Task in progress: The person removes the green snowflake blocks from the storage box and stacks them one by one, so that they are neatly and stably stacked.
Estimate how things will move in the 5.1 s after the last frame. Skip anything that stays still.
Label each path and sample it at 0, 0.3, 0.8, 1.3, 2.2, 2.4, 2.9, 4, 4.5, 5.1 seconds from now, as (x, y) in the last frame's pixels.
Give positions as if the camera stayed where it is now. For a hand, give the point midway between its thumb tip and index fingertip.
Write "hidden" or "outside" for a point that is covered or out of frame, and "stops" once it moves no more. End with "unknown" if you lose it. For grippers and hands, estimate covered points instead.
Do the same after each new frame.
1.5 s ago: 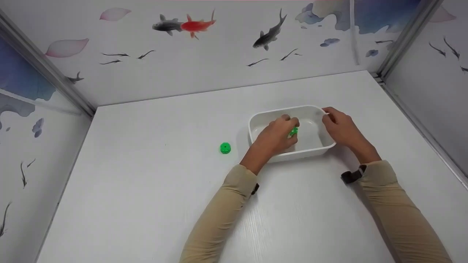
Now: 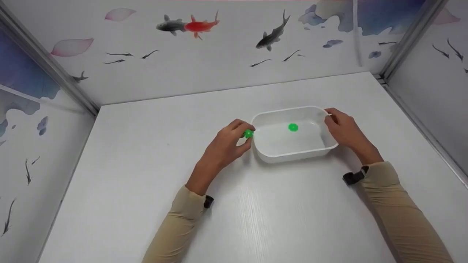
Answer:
green snowflake block: (249, 134) (237, 134) (226, 138) (226, 142) (228, 146) (228, 146) (228, 146) hidden (227, 147) (227, 147)
left hand: (255, 137) (245, 136) (234, 140) (234, 143) (235, 149) (235, 149) (235, 149) (265, 132) (290, 131) (297, 130)

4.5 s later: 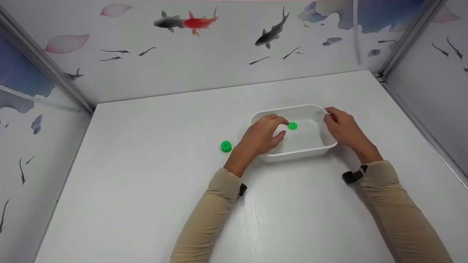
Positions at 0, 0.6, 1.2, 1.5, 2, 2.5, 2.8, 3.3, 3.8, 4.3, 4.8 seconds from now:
green snowflake block: (292, 126) (292, 126) (294, 127) (292, 129) (291, 130) (292, 131) (291, 131) (289, 130) (276, 128) (258, 132) (237, 135)
left hand: (289, 129) (296, 128) (298, 129) (297, 131) (296, 128) (295, 133) (295, 132) (296, 131) (284, 132) (265, 135) (245, 138)

